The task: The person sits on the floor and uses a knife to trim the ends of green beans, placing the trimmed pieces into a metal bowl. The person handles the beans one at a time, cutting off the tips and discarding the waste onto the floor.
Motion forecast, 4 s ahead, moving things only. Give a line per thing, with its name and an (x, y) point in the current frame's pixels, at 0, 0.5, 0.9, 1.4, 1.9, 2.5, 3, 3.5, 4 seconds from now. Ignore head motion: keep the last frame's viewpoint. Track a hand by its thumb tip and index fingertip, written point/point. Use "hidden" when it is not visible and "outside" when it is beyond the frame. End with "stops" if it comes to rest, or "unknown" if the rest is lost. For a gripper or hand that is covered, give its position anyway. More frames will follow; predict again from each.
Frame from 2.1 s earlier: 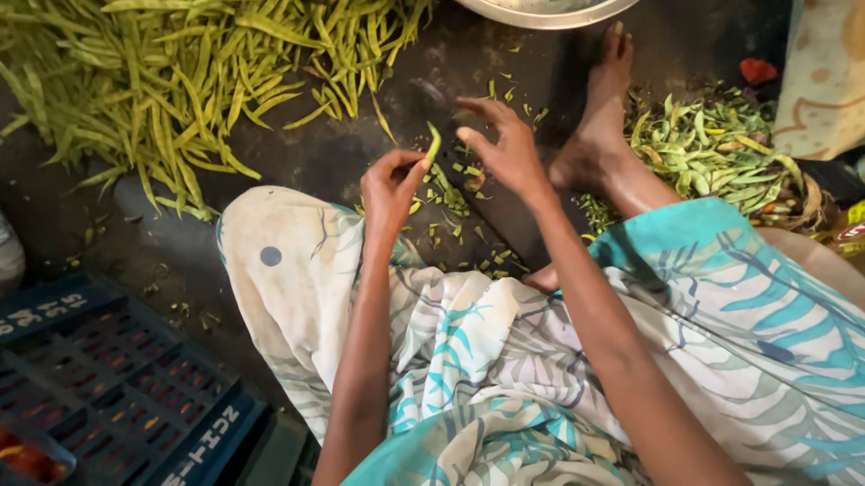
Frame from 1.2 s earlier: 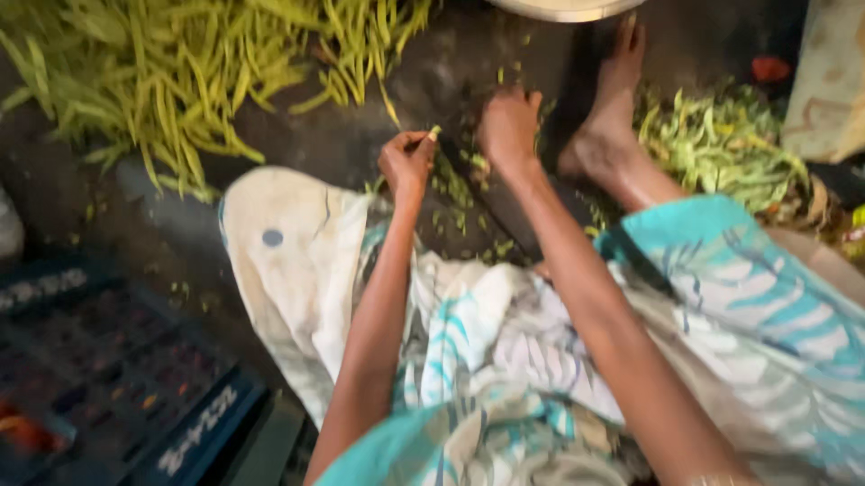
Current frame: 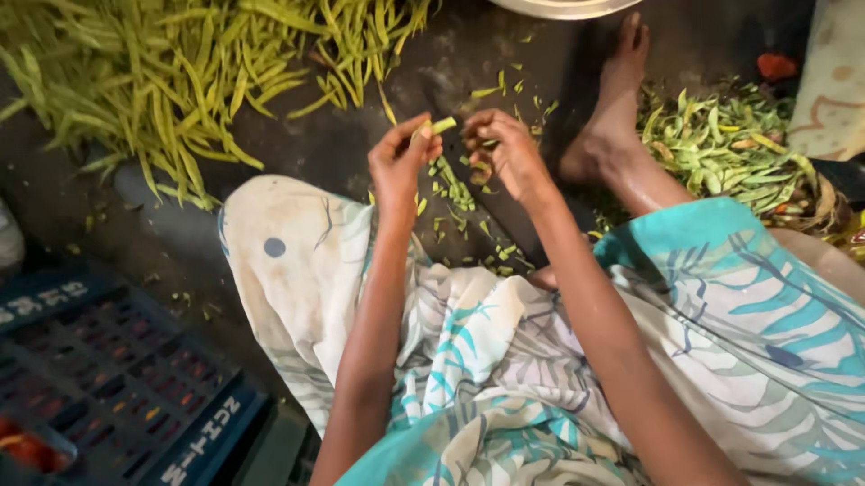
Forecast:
green bean: (441, 126) (438, 108) (421, 147) (434, 145) (431, 105) (521, 137) hidden hidden hidden
short green bean: hidden hidden hidden hidden hidden (384, 181) (427, 161) (436, 111) (459, 119)
left hand: (421, 130)/(423, 118) (424, 112)/(425, 105) (424, 143)/(427, 132) (422, 144)/(400, 104) (420, 110)/(420, 103) (410, 213)/(391, 164) (429, 180)/(392, 120) (426, 123)/(424, 108) (440, 171)/(442, 167)
right hand: (480, 125)/(472, 117) (453, 103)/(449, 98) (478, 108)/(475, 106) (448, 136)/(448, 133) (445, 103)/(446, 102) (516, 107)/(510, 116) (464, 141)/(455, 138) (453, 98)/(454, 98) (473, 113)/(472, 122)

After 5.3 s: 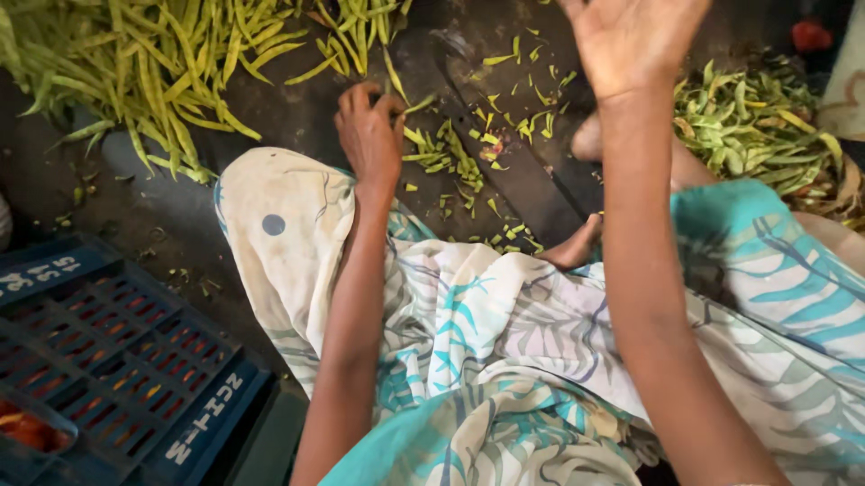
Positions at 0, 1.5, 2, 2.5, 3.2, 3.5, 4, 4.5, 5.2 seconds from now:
pair of green bean pieces: (409, 134) (460, 98) (445, 70) (442, 104) (457, 75) (452, 70) (522, 112) hidden hidden
short green bean: hidden hidden hidden hidden hidden hidden (408, 143) (448, 128) (428, 117)
left hand: (402, 121)/(396, 107) (447, 105)/(451, 95) (435, 72)/(433, 60) (435, 101)/(437, 94) (442, 77)/(444, 71) (438, 77)/(438, 72) (391, 143)/(388, 138) (434, 143)/(429, 129) (426, 106)/(430, 92)
right hand: outside (467, 99)/(468, 77) (457, 68)/(463, 56) (495, 79)/(493, 74) (474, 65)/(473, 62) (469, 69)/(463, 69) (541, 80)/(530, 79) (491, 98)/(489, 79) (484, 82)/(482, 77)

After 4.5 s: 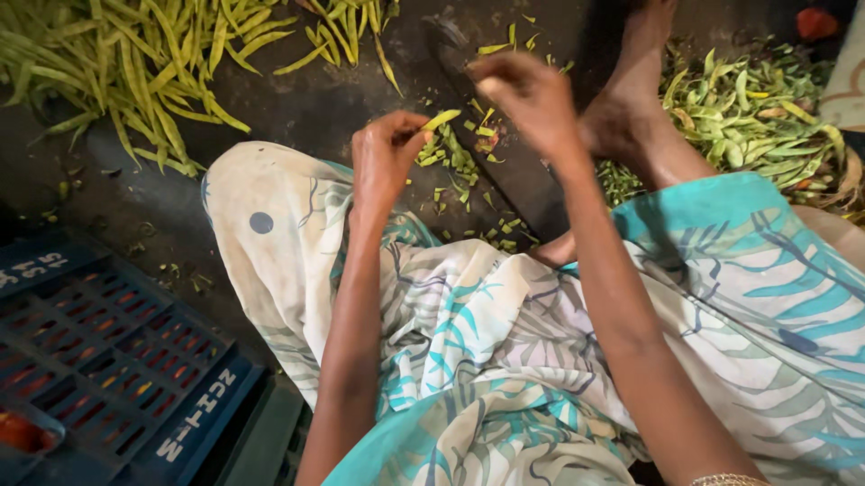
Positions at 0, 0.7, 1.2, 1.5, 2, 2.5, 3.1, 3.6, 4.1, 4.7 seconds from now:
short green bean: (441, 120) (420, 108) (442, 54) (421, 117) (523, 40) hidden hidden hidden hidden hidden
thin green bean piece: (408, 153) (408, 153) (408, 153) (408, 153) (408, 153) (408, 148) (448, 72) (456, 81) (489, 86) (529, 92)
left hand: (426, 136)/(420, 122) (418, 98)/(422, 83) (432, 64)/(431, 60) (417, 103)/(421, 97) (389, 121)/(392, 105) (405, 156)/(398, 141) (434, 80)/(431, 76) (407, 90)/(428, 84) (417, 96)/(414, 94) (408, 133)/(391, 133)
right hand: (483, 90)/(481, 70) (477, 72)/(476, 66) (456, 53)/(452, 47) (491, 64)/(489, 61) (601, 22)/(568, 26) (524, 68)/(518, 56) (466, 67)/(463, 64) (474, 68)/(461, 69) (475, 78)/(475, 67) (530, 62)/(518, 71)

